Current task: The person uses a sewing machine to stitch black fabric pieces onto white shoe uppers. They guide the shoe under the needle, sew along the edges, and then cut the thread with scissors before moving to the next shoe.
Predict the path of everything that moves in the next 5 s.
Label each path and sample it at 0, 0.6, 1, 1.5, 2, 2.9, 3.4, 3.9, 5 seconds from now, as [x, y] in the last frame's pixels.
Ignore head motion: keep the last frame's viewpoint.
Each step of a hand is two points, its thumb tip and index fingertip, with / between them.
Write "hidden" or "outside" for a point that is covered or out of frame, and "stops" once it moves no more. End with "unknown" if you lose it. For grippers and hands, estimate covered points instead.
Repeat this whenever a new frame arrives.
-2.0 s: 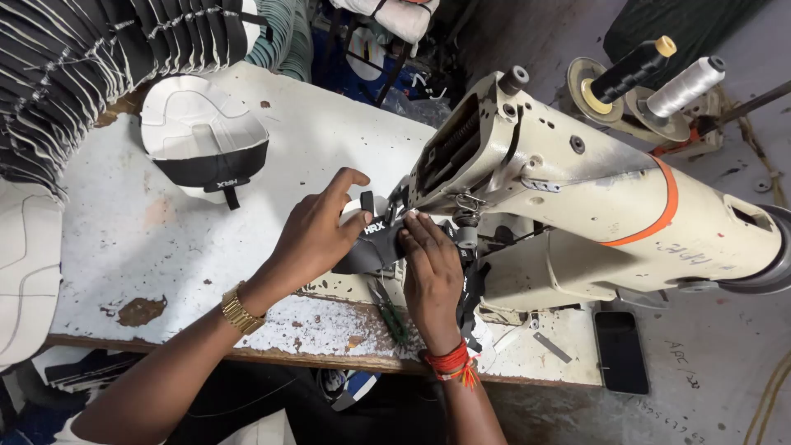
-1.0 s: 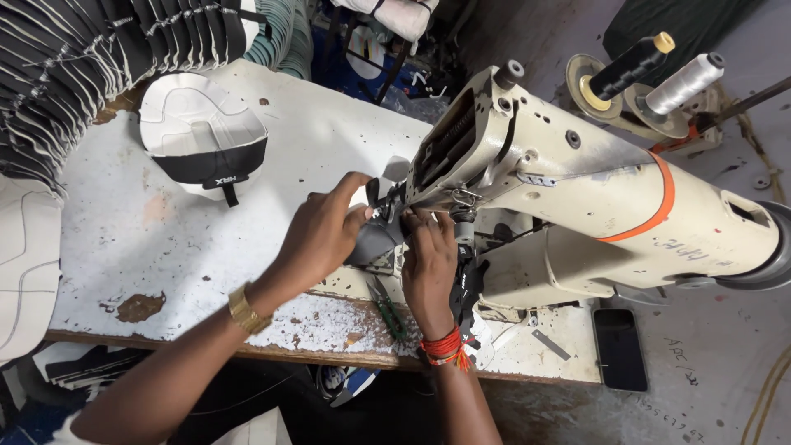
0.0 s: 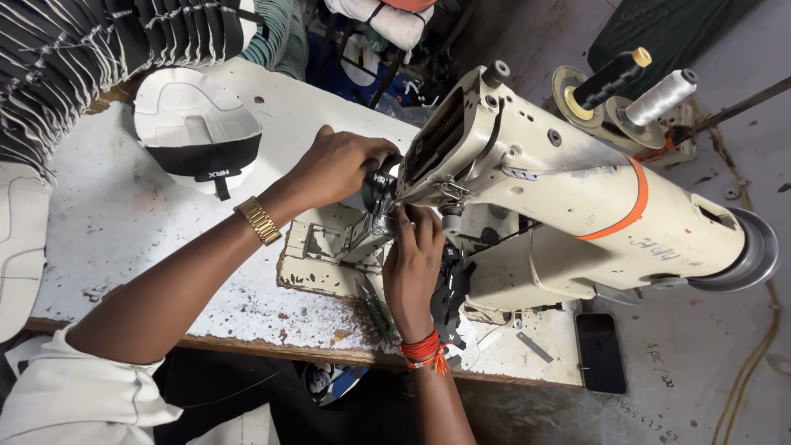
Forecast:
black and white shoe upper: [381, 188] [362, 209] [359, 210] [357, 212] [355, 213] [336, 216] [335, 224] [340, 217] [406, 254]
left hand: [365, 163]/[394, 155] [337, 210]/[343, 188] [336, 225]/[340, 201] [331, 217]/[334, 230] [317, 205]/[336, 221] [325, 215]/[327, 214] [325, 238]/[332, 227] [333, 247]/[329, 228] [334, 256]/[332, 261]
right hand: [404, 241]/[399, 204] [373, 318]/[381, 296] [373, 315]/[380, 292] [374, 313]/[379, 292] [374, 312]/[380, 294] [371, 316]/[379, 298] [373, 314]/[381, 296] [378, 316]/[384, 299] [378, 317]/[389, 302]

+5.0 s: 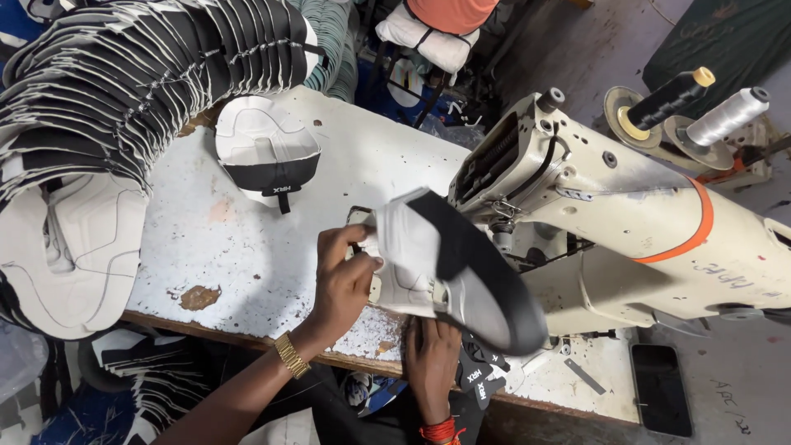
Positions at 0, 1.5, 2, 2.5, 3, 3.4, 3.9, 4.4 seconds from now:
black and white shoe upper: [445, 266] [429, 221] [379, 209] [362, 231] [362, 231] [362, 231] [363, 225] [398, 210]
left hand: [376, 263]/[375, 267] [385, 258]/[377, 246] [365, 242]/[362, 235] [333, 290]/[329, 277] [342, 298]/[335, 278] [343, 299]/[336, 279] [369, 262]/[363, 276] [374, 213]/[367, 196]
right hand: [415, 327]/[425, 314] [414, 322]/[422, 304] [461, 292]/[492, 278] [489, 244]/[510, 257] [521, 249]/[481, 270] [511, 267]/[489, 270] [474, 253]/[493, 263] [379, 332]/[383, 321]

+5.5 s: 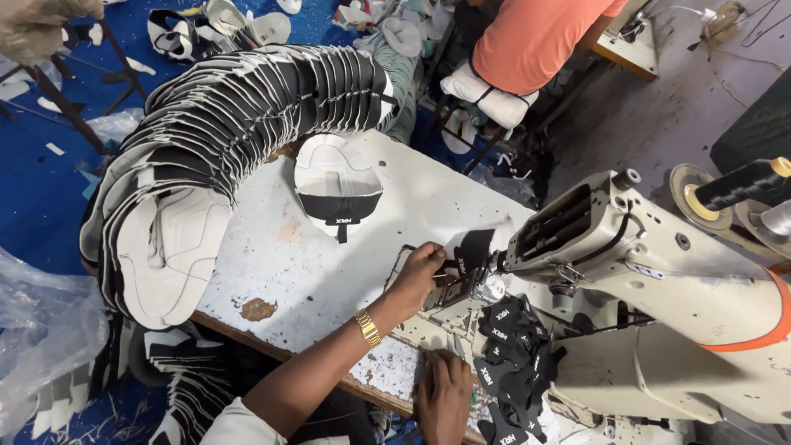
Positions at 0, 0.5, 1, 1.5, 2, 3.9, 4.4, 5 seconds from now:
black and white shoe upper: [472, 253] [437, 263] [437, 263] [437, 263] [437, 263] hidden hidden hidden
black and white shoe upper: [337, 185] [333, 191] [312, 219] [360, 274] [383, 312] [455, 308] [456, 301] [456, 285]
left hand: [443, 255]/[446, 263] [334, 214]/[309, 184] [336, 234]/[313, 238] [365, 331]/[357, 316] [380, 369]/[372, 347] [456, 317]/[455, 296] [461, 303]/[459, 285] [461, 284]/[462, 266]
right hand: [426, 373]/[431, 352] [424, 374]/[427, 354] [426, 368]/[431, 349] [420, 380]/[428, 355] [420, 392]/[444, 339] [488, 360]/[489, 323] unknown

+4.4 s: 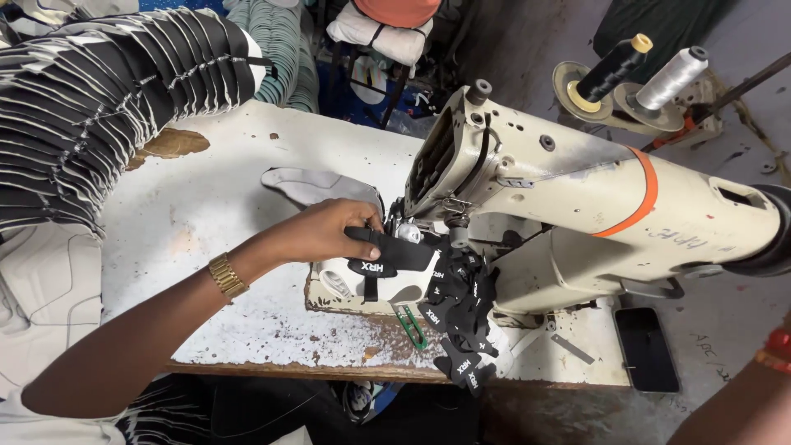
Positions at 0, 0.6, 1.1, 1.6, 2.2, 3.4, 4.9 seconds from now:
black and white shoe upper: [377, 257] [378, 242] [374, 235] [376, 232] [383, 231] [397, 237] [385, 230]
sewing machine handwheel: [777, 231] [773, 228] [756, 239] [756, 239] [756, 239] [765, 252] [738, 251]
left hand: [379, 258]/[375, 241] [379, 239]/[377, 221] [378, 223]/[377, 202] [378, 239]/[364, 206] [382, 234]/[371, 188] [385, 229]/[379, 185] [382, 243]/[387, 201]

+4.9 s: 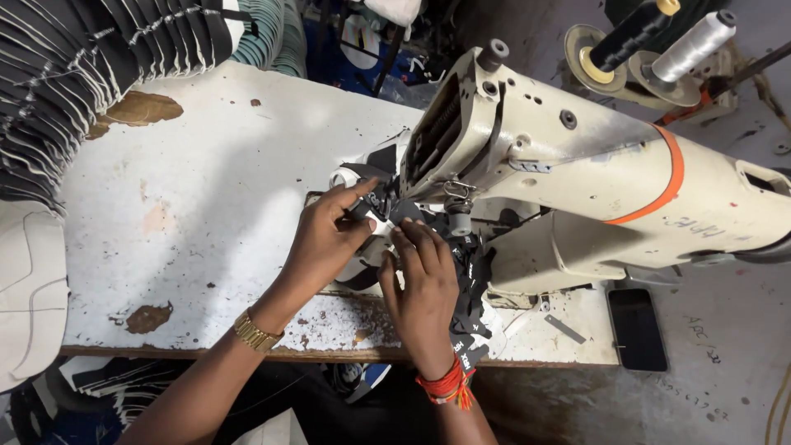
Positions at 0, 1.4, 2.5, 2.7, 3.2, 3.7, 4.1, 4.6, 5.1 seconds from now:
black and white shoe upper: [376, 213] [368, 213] [356, 224] [358, 221] [333, 228] [336, 226] [337, 226] [337, 231] [336, 233]
left hand: [372, 226]/[379, 181] [377, 229]/[364, 183] [350, 174]/[335, 135] [366, 213]/[363, 188] [368, 238]/[357, 206] [367, 235]/[357, 204] [368, 236]/[357, 204] [367, 234]/[357, 204] [367, 229]/[357, 201]
right hand: [390, 257]/[398, 232] [397, 256]/[397, 220] [412, 249]/[395, 217] [415, 255]/[401, 220] [406, 275]/[387, 232] stops

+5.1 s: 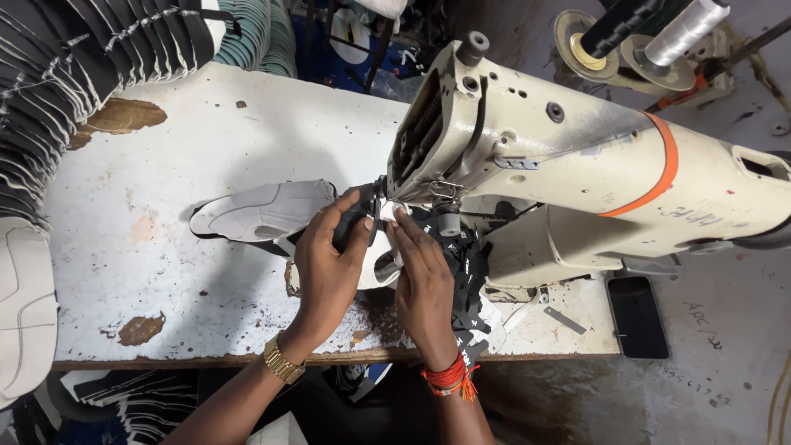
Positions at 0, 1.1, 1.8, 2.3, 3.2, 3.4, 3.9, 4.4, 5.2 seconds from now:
black and white shoe upper: [336, 225] [340, 234] [345, 240] [351, 260] [352, 257] [352, 255] [360, 256] [366, 255] [371, 257]
sewing machine handwheel: [774, 237] outside outside outside outside outside outside outside outside
left hand: [368, 220]/[357, 192] [361, 231]/[351, 206] [393, 256]/[369, 205] [407, 270]/[375, 214] [406, 268]/[359, 215] [406, 269]/[359, 216] [353, 214]/[359, 174] [378, 232]/[384, 196] [387, 246]/[370, 228]
right hand: [412, 265]/[390, 218] outside/[781, 223] [776, 257]/[739, 249] [786, 256]/[758, 233] [780, 254]/[752, 235] [779, 253]/[750, 236] [776, 249]/[748, 243] [779, 252]/[745, 247] outside/[773, 242]

